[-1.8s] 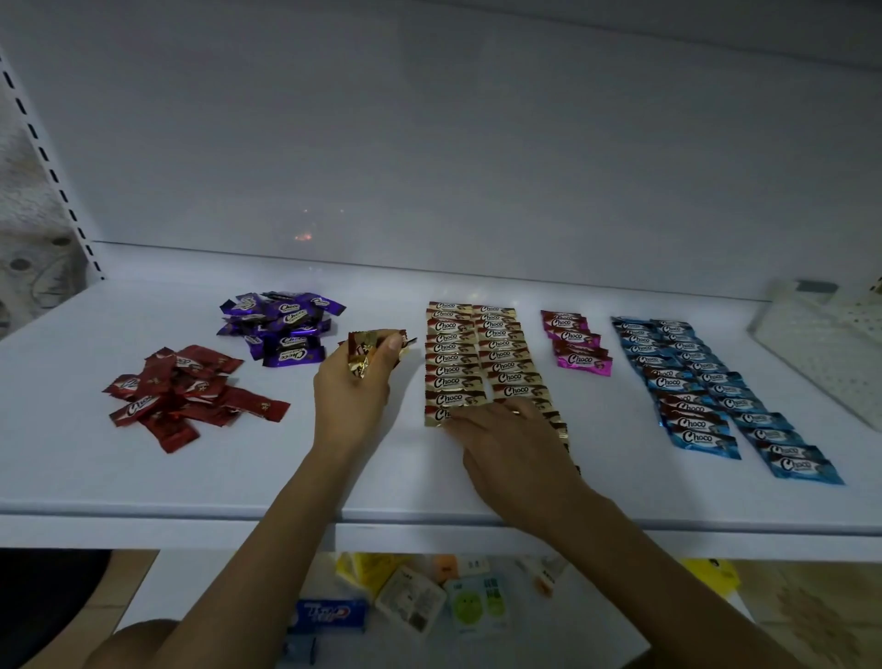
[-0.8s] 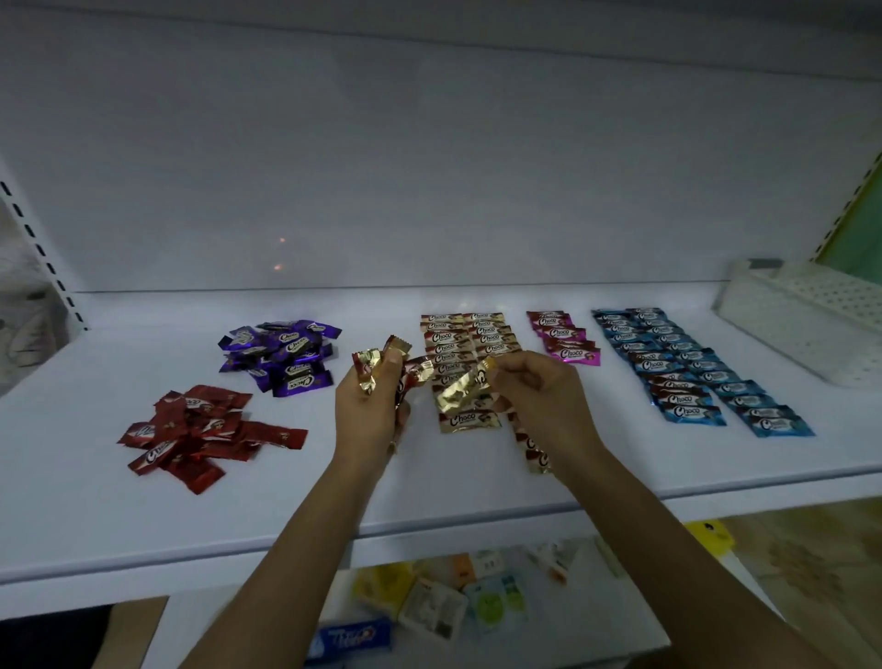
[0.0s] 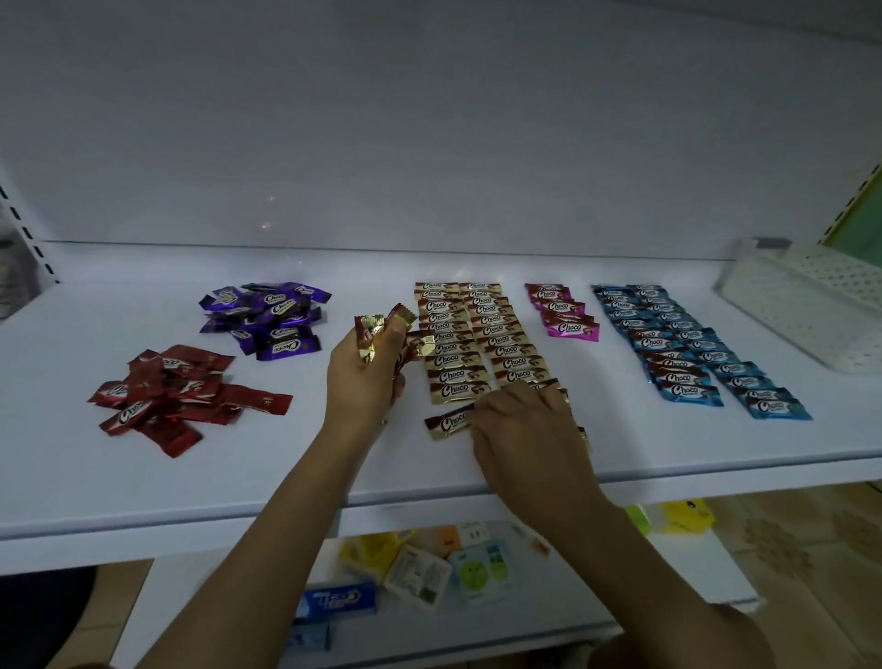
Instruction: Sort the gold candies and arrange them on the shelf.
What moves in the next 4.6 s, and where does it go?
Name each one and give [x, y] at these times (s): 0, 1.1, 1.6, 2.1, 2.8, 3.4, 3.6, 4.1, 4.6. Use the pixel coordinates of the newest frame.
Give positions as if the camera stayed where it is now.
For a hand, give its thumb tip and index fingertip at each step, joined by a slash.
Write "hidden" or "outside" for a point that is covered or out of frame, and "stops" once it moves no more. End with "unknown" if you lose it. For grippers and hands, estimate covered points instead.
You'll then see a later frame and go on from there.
handful of gold candies: [386, 338] [378, 361] [365, 366] [368, 366] [422, 368] [402, 409] [402, 407] [373, 388] [368, 389]
gold Choco candy: [453, 421] [455, 402] stops
gold Choco candy: hidden [451, 354] [463, 417] [457, 412] hidden hidden hidden [460, 412] [460, 412]
gold Choco candy: hidden hidden hidden hidden [457, 352] [475, 397] [470, 403] [493, 373] [471, 433]
left hand: [396, 314]/[408, 339] [395, 337]/[408, 364] [378, 344]/[384, 373] [383, 344]/[387, 369] [442, 337]/[458, 376] [442, 397]/[457, 428] [438, 395]/[454, 444] [414, 368]/[421, 396] [351, 346]/[397, 372]
right hand: [479, 443]/[472, 437] [461, 355]/[465, 342] [479, 402]/[473, 400] [475, 426]/[468, 417] [470, 361]/[457, 345] [483, 414]/[494, 356] [465, 414]/[464, 375] [491, 367]/[481, 371] [476, 410]/[470, 401]

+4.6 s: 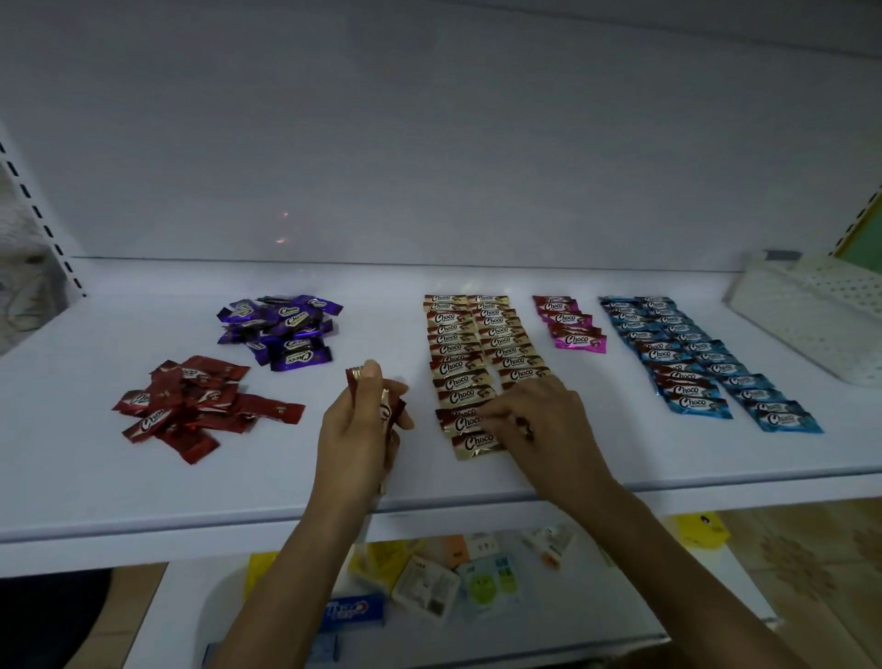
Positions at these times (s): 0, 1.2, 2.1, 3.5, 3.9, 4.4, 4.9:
handful of gold candies: [378, 400] [344, 357] [323, 364] [328, 372] [333, 369] [339, 372] [342, 372]
gold Choco candy: [478, 444] [455, 425] stops
gold Choco candy: hidden [394, 323] [379, 343] [385, 286] stops
gold Choco candy: hidden hidden hidden [381, 339] [379, 322] [384, 301] [381, 294]
left hand: [362, 358]/[405, 384] [348, 328]/[358, 317] [327, 345]/[337, 312] [325, 330]/[338, 322] [331, 328]/[345, 318] [319, 318]/[356, 318] [290, 309]/[377, 330]
right hand: [483, 421]/[477, 413] [407, 332]/[403, 321] [401, 334]/[384, 332] [396, 325]/[387, 324] [369, 353]/[362, 326] [382, 303]/[376, 293] [330, 353]/[341, 341]

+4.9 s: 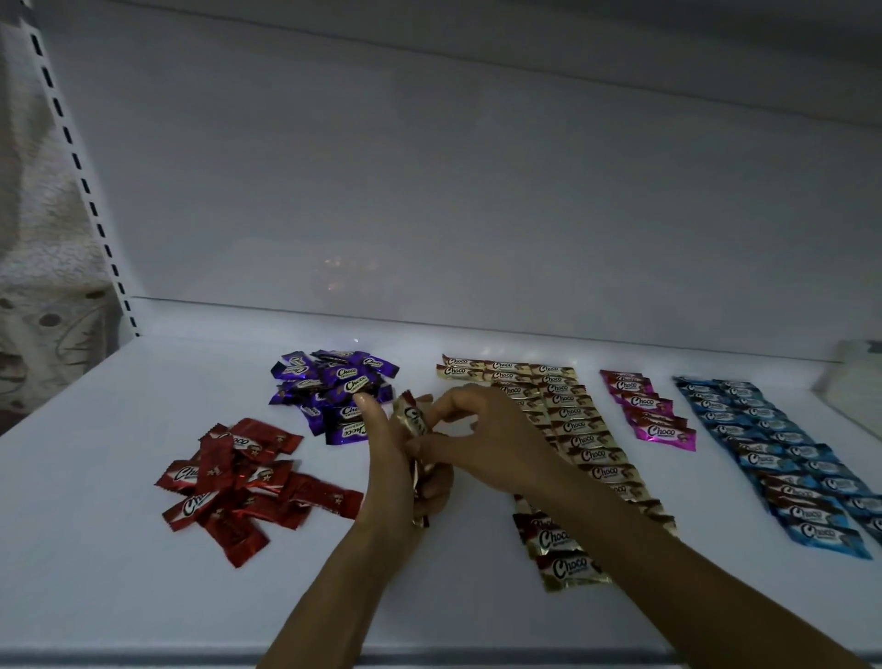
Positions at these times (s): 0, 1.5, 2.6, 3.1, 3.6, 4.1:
handful of gold candies: [416, 466] [404, 459] [406, 484] hidden hidden hidden
gold Choco candy: [411, 417] hidden [463, 385] stops
gold Choco candy: hidden [420, 400] [449, 416] [466, 397] stops
gold Choco candy: hidden hidden hidden [410, 449] [471, 421] [486, 426]
left hand: [368, 390]/[454, 414] [392, 404]/[427, 408] [402, 432]/[415, 394] [399, 402]/[410, 366] [462, 433]/[467, 413] [451, 442]/[459, 412]
right hand: [403, 441]/[418, 428] [436, 391]/[433, 392] [454, 430]/[443, 412] [425, 409]/[424, 440] [487, 409]/[490, 402] [477, 448]/[473, 399]

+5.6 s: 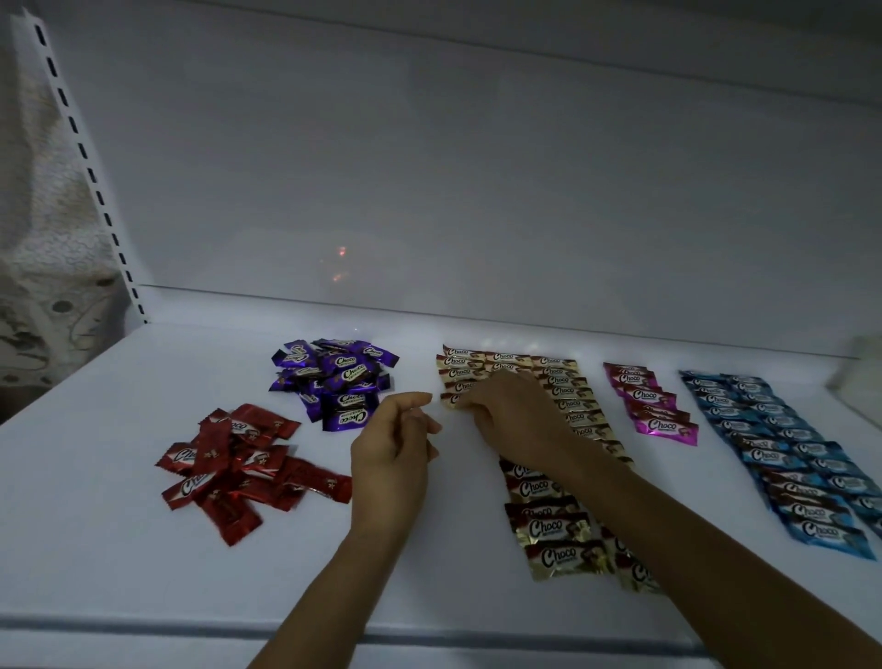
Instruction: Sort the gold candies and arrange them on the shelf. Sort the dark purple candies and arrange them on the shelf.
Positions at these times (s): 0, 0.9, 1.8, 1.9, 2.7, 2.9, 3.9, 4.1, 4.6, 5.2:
pile of red candies: [238, 468] [222, 442] [147, 439] [121, 441] stops
pile of dark purple candies: [333, 381] [327, 380] [316, 422] [314, 423] [355, 484] [355, 465] [283, 437] [269, 431] [288, 474] [288, 474]
handful of dark purple candies: hidden hidden hidden hidden hidden hidden hidden hidden [248, 348] [270, 338]
dark purple Choco candy: hidden hidden hidden hidden hidden hidden hidden hidden [310, 323] [363, 375]
left hand: [408, 409]/[430, 397] [289, 451]/[290, 416] [214, 434]/[220, 377] [263, 420]/[268, 360] [364, 554]/[365, 418] [366, 496]/[371, 419] [275, 375]/[278, 369] [253, 363]/[255, 373] [259, 325]/[273, 343] [274, 318]/[269, 351]
right hand: [472, 397]/[450, 394] [330, 343]/[353, 331] [289, 370]/[301, 374] [332, 359]/[328, 368] [367, 436]/[361, 427] [371, 441]/[364, 439] [284, 371]/[295, 400] [269, 364]/[274, 390] [301, 323]/[298, 335] [365, 381]/[362, 370]

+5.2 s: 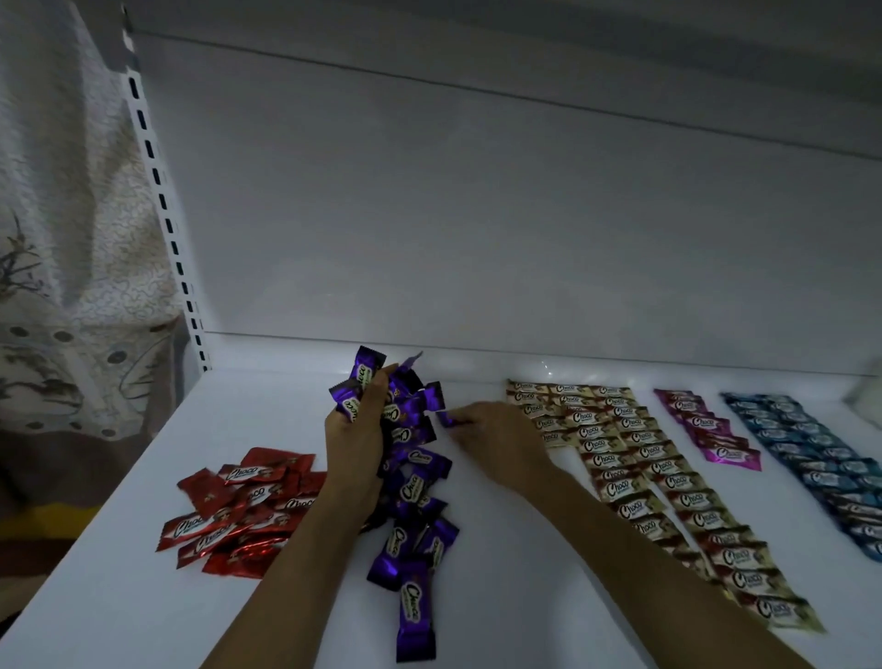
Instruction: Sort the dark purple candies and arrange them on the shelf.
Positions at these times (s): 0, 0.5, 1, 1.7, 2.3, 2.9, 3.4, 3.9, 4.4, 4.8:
handful of dark purple candies: [382, 395] [375, 394] [369, 393] [378, 396] [386, 397] [402, 403] [383, 396] [391, 396] [402, 402] [392, 396]
dark purple Choco candy: [448, 418] [463, 393] [462, 389] stops
dark purple Choco candy: hidden hidden [441, 386] [467, 432] [450, 391] [458, 395] [465, 397] stops
dark purple Choco candy: hidden hidden hidden hidden hidden [450, 390] [470, 438] hidden hidden hidden
dark purple Choco candy: hidden hidden hidden hidden hidden hidden hidden [423, 395] [450, 401] [479, 406]
left hand: [383, 374]/[383, 408] [377, 380]/[384, 416] [371, 376]/[371, 419] [380, 379]/[374, 423] [398, 381]/[406, 412] [418, 399]/[398, 447] [395, 389]/[381, 433] [405, 387]/[397, 403] [423, 398]/[411, 433] [398, 391]/[381, 434]
right hand: [458, 426]/[449, 413] [457, 415]/[449, 396] [456, 386]/[452, 396] [494, 428]/[485, 422] [446, 355]/[440, 383] [462, 394]/[455, 387] [504, 455]/[483, 435] [448, 398]/[439, 402] [471, 388]/[473, 390] [501, 404]/[499, 387]

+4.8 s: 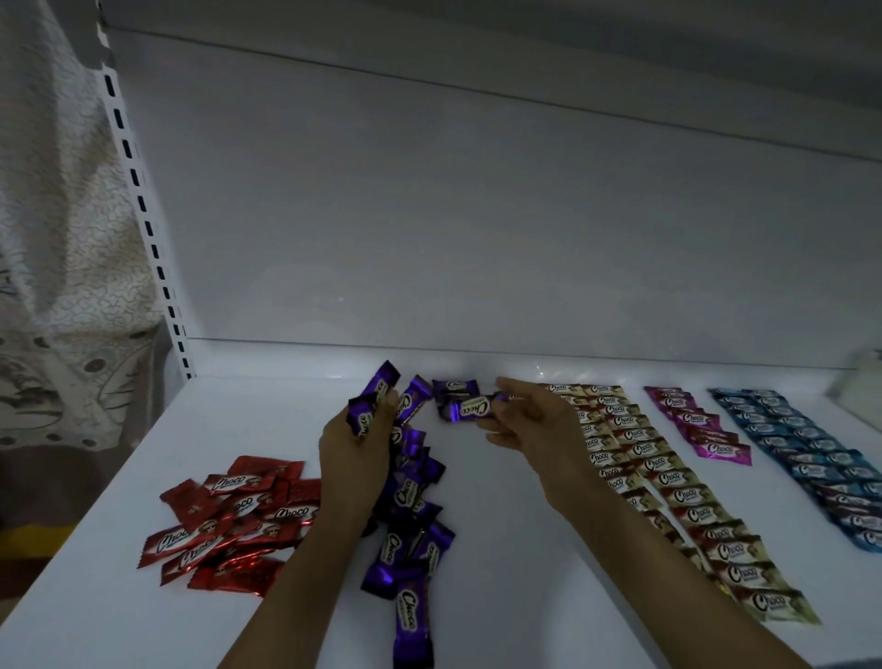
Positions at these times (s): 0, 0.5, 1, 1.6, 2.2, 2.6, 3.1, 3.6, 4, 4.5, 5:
handful of dark purple candies: [384, 400] [385, 402] [388, 404] [405, 427] [330, 412] [343, 407] [357, 417] [349, 418] [342, 418] [332, 418] [328, 419]
dark purple Choco candy: [473, 408] [488, 448] [468, 439] [435, 420] stops
dark purple Choco candy: hidden hidden [385, 383] [420, 394] [412, 396] [402, 408] [406, 397] [410, 384] stops
dark purple Choco candy: hidden hidden hidden hidden [342, 384] [360, 381] [385, 384] [406, 399] [412, 425] [395, 410] [392, 407]
left hand: [390, 394]/[373, 439] [386, 391]/[378, 434] [395, 398]/[377, 441] [427, 408]/[413, 454] [317, 389]/[330, 426] [332, 387]/[346, 422] [362, 384]/[365, 428] [343, 383]/[361, 393] [332, 381]/[352, 388] [321, 382]/[339, 387] [310, 382]/[330, 388]
right hand: [495, 405]/[492, 388] [486, 419]/[453, 414] [482, 462]/[461, 437] [419, 395]/[414, 385] [421, 382]/[428, 383] [417, 418]/[401, 403] [402, 358]/[388, 381] [422, 402]/[419, 396] [425, 411]/[405, 404] [394, 422]/[388, 402] [403, 410]/[389, 403]

